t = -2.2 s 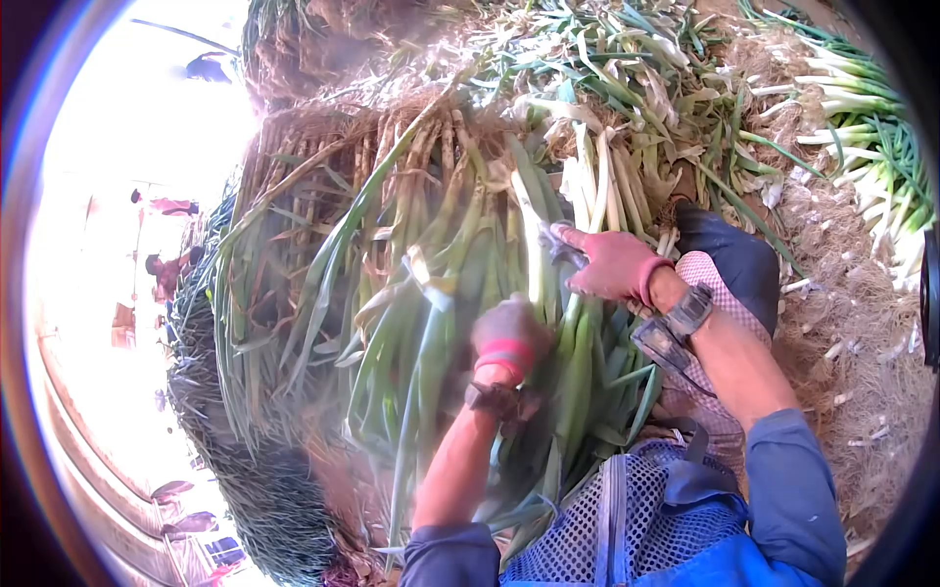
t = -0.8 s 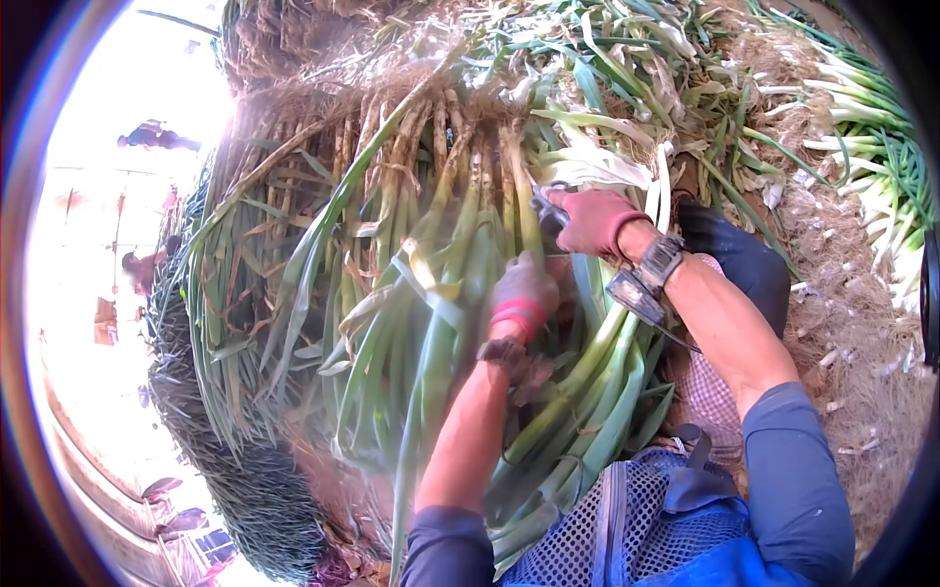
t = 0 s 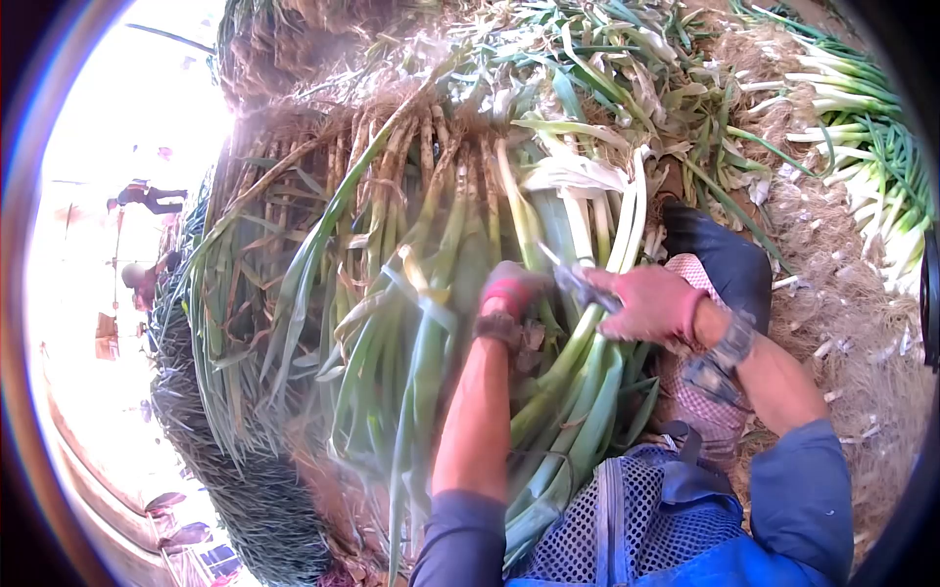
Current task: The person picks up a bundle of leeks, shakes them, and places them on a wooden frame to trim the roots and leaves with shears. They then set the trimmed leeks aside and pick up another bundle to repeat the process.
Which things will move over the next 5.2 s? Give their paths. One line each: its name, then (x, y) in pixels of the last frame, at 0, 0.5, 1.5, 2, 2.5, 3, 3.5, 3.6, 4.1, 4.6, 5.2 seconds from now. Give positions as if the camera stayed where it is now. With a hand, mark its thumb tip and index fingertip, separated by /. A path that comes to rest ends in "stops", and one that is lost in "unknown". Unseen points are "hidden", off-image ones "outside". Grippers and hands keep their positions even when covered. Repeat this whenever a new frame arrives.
air blow gun with metal nozzle: (579, 285) (605, 275) (531, 213) (543, 235) (557, 328) (532, 220) (555, 282) (563, 303) (571, 289) (544, 316) (502, 256)
slender leek: (529, 242) (556, 274) (527, 266) (527, 266) (527, 266) (527, 266) (527, 266) (527, 266) hidden hidden hidden
thin yellowish leek: (493, 235) (493, 235) (503, 250) (507, 263) (511, 266) (511, 262) (520, 263) (533, 271) (519, 271) stops
thick white-stemmed leek: hidden hidden hidden hidden hidden hidden hidden (453, 238) (455, 240) (461, 266) (454, 272)
left hand: (550, 278)/(533, 286) (572, 314)/(551, 313) (514, 293)/(510, 285) (516, 305)/(500, 306) (525, 301)/(500, 307) (523, 301)/(500, 307) (528, 305)/(507, 313) (547, 330)/(525, 334) (462, 267)/(443, 263) (472, 305)/(442, 279) (453, 307)/(438, 289)
right hand: (612, 324)/(588, 267) (632, 322)/(610, 260) (553, 237)/(537, 199) (558, 262)/(542, 221) (587, 362)/(565, 305) (546, 243)/(537, 200) (576, 318)/(559, 262) (588, 339)/(570, 282) (587, 336)/(577, 274) (566, 360)/(544, 293) (510, 285)/(504, 233)

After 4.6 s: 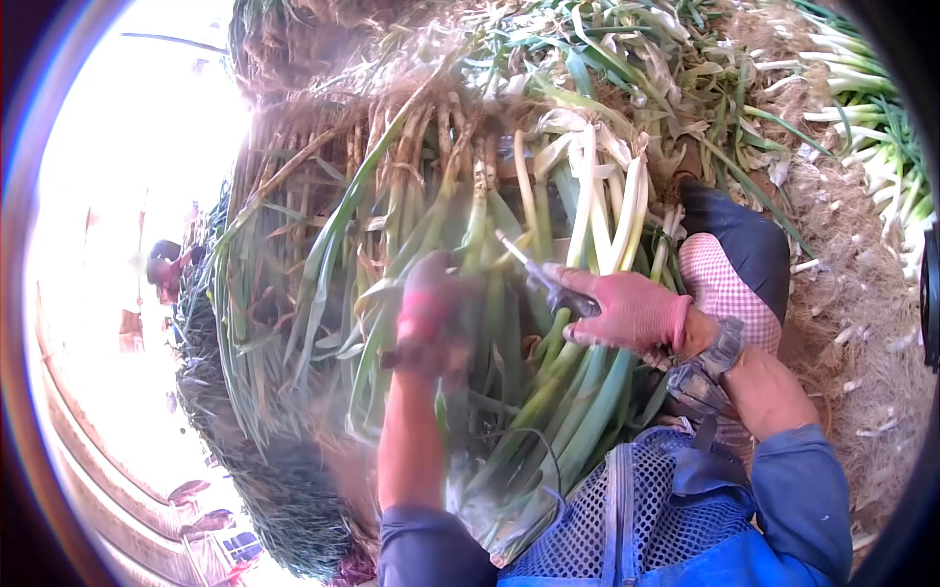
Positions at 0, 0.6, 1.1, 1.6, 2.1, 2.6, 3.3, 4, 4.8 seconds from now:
air blow gun with metal nozzle: (555, 289) (514, 232) (501, 191) (574, 298) (583, 260) (523, 245) (513, 194) (574, 255) (502, 251)
thick white-stemmed leek: (474, 242) (470, 251) (472, 251) (487, 254) (566, 281) (533, 278) stops
pale green leek: hidden hidden hidden hidden (492, 237) (483, 220) (485, 225) (527, 261) (484, 249)
left hand: (486, 281)/(458, 257) (470, 285)/(456, 268) (476, 292)/(470, 280) (486, 295)/(478, 283) (569, 312)/(553, 297) (494, 248)/(480, 246) (506, 253)/(493, 253) (544, 314)/(523, 309) (439, 248)/(434, 247)
right hand: (576, 333)/(556, 267) (522, 260)/(517, 210) (504, 209)/(500, 170) (602, 348)/(576, 275) (603, 298)/(588, 237) (543, 272)/(522, 225) (519, 214)/(512, 175) (589, 293)/(581, 232) (515, 284)/(505, 233)

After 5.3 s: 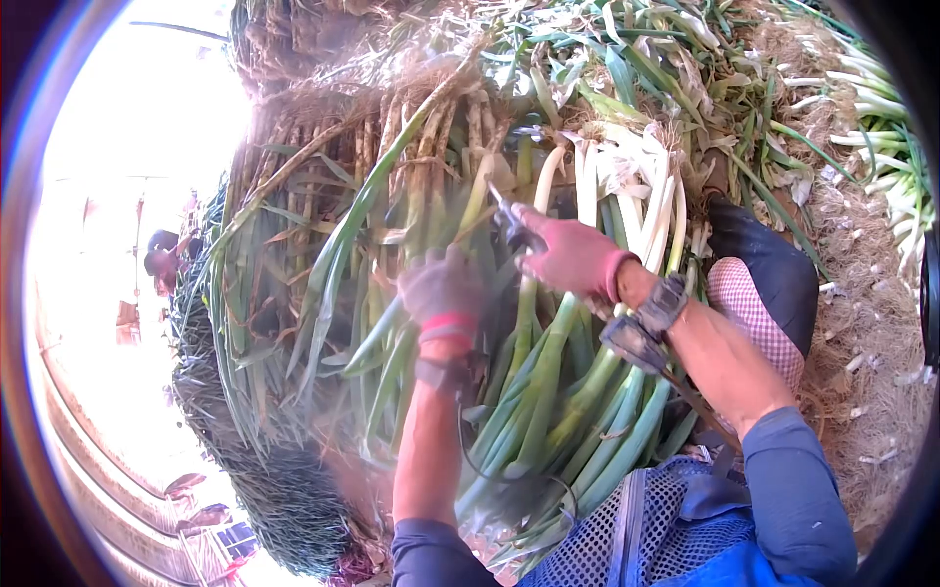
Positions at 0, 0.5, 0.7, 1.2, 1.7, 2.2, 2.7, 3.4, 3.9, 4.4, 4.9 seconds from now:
air blow gun with metal nozzle: (519, 230) (533, 203) (559, 262) (611, 291) (545, 293) (490, 212) (509, 224) (503, 242) (537, 290) (573, 270) (494, 290)
long leafy leek: (470, 220) (484, 230) (492, 239) (556, 286) (549, 239) hidden hidden hidden hidden hidden hidden
slender leek: hidden hidden hidden hidden (449, 227) (446, 230) (452, 232) (462, 261) (507, 246) (500, 283) (500, 283)
left hand: (473, 257)/(457, 254) (490, 274)/(463, 263) (498, 291)/(473, 270) (590, 381)/(566, 373) (445, 259)/(433, 259) (463, 269)/(439, 273) (470, 281)/(444, 276) (487, 300)/(452, 285) (518, 328)/(502, 307) (492, 319)/(482, 301) (460, 296)/(425, 286)
right hand: (525, 257)/(523, 202) (538, 226)/(535, 182) (575, 299)/(557, 240) (629, 341)/(611, 273) (569, 338)/(549, 264) (503, 242)/(496, 193) (525, 258)/(507, 205) (515, 267)/(505, 212) (559, 325)/(538, 257) (594, 307)/(582, 239) (503, 322)/(494, 257)

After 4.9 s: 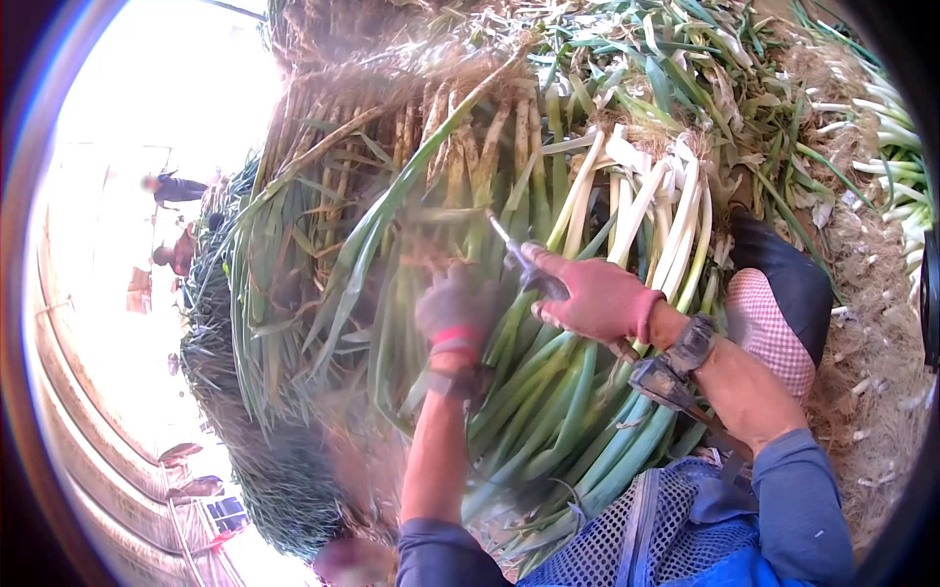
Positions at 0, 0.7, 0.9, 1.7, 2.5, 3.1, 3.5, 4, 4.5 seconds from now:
air blow gun with metal nozzle: (533, 273) (533, 306) (534, 308) (558, 385) (526, 202) (556, 220) (602, 291) (584, 256) (583, 249)
thick long leek: (482, 220) (461, 260) (461, 260) (461, 260) (476, 216) (512, 239) (568, 297) stops
left hand: (493, 280)/(459, 268) (380, 273)/(370, 266) (384, 275)/(348, 264) (325, 371)/(331, 370) (493, 255)/(465, 246) (520, 300)/(495, 273) (576, 392)/(553, 366) (526, 218)/(494, 203) (522, 237)/(508, 227)
right hand: (541, 304)/(534, 242) (545, 340)/(534, 278) (550, 333)/(536, 270) (599, 407)/(547, 366) (533, 236)/(536, 190) (574, 250)/(571, 198) (619, 327)/(601, 257) (602, 287)/(592, 232) (602, 277)/(583, 227)

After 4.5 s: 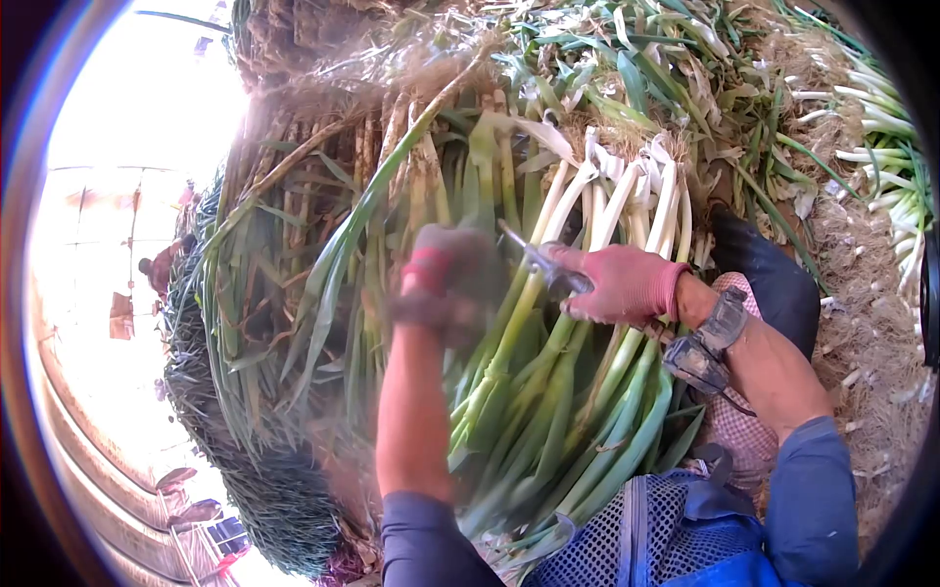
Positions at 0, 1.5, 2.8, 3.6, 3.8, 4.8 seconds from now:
air blow gun with metal nozzle: (554, 273) (545, 202) (548, 230) (581, 272) (569, 257) (570, 249)
left hand: (489, 259)/(474, 249) (511, 236)/(489, 219) (533, 261)/(519, 265) (499, 202)/(501, 207) (441, 127)/(449, 129) (535, 248)/(531, 242)
right hand: (576, 303)/(554, 247) (560, 230)/(547, 184) (564, 253)/(548, 211) (603, 294)/(566, 247) (595, 281)/(577, 241) (582, 282)/(569, 223)

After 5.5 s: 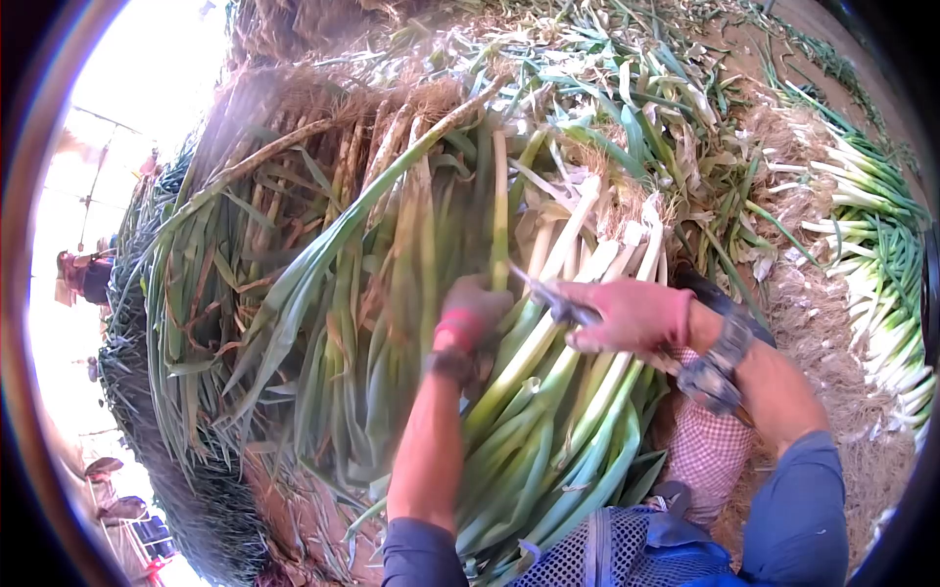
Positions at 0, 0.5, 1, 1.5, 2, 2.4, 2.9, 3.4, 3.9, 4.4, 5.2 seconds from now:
air blow gun with metal nozzle: (560, 305) (553, 308) (546, 290) (519, 218) (535, 231) (541, 209) (595, 290) (642, 328) (640, 379) (658, 358) hidden
thin yellowish leek: (499, 242) (497, 242) (501, 243) (503, 250) (513, 246) (516, 243) (520, 254) (529, 250) stops
left hand: (506, 293)/(505, 287) (512, 289)/(501, 286) (515, 291)/(492, 287) (512, 288)/(500, 286) (517, 301)/(511, 298) (516, 301)/(500, 300) (514, 301)/(513, 296) (535, 300)/(523, 291) (573, 342)/(535, 301) (591, 368)/(529, 287) (575, 343)/(536, 278)
right hand: (575, 338)/(550, 292) (568, 342)/(550, 291) (554, 324)/(549, 273) (533, 239)/(528, 200) (546, 247)/(540, 205) (546, 229)/(546, 184) (608, 319)/(604, 266) (642, 363)/(646, 301) (647, 414)/(646, 346) (659, 394)/(666, 329) (746, 325)/(760, 295)

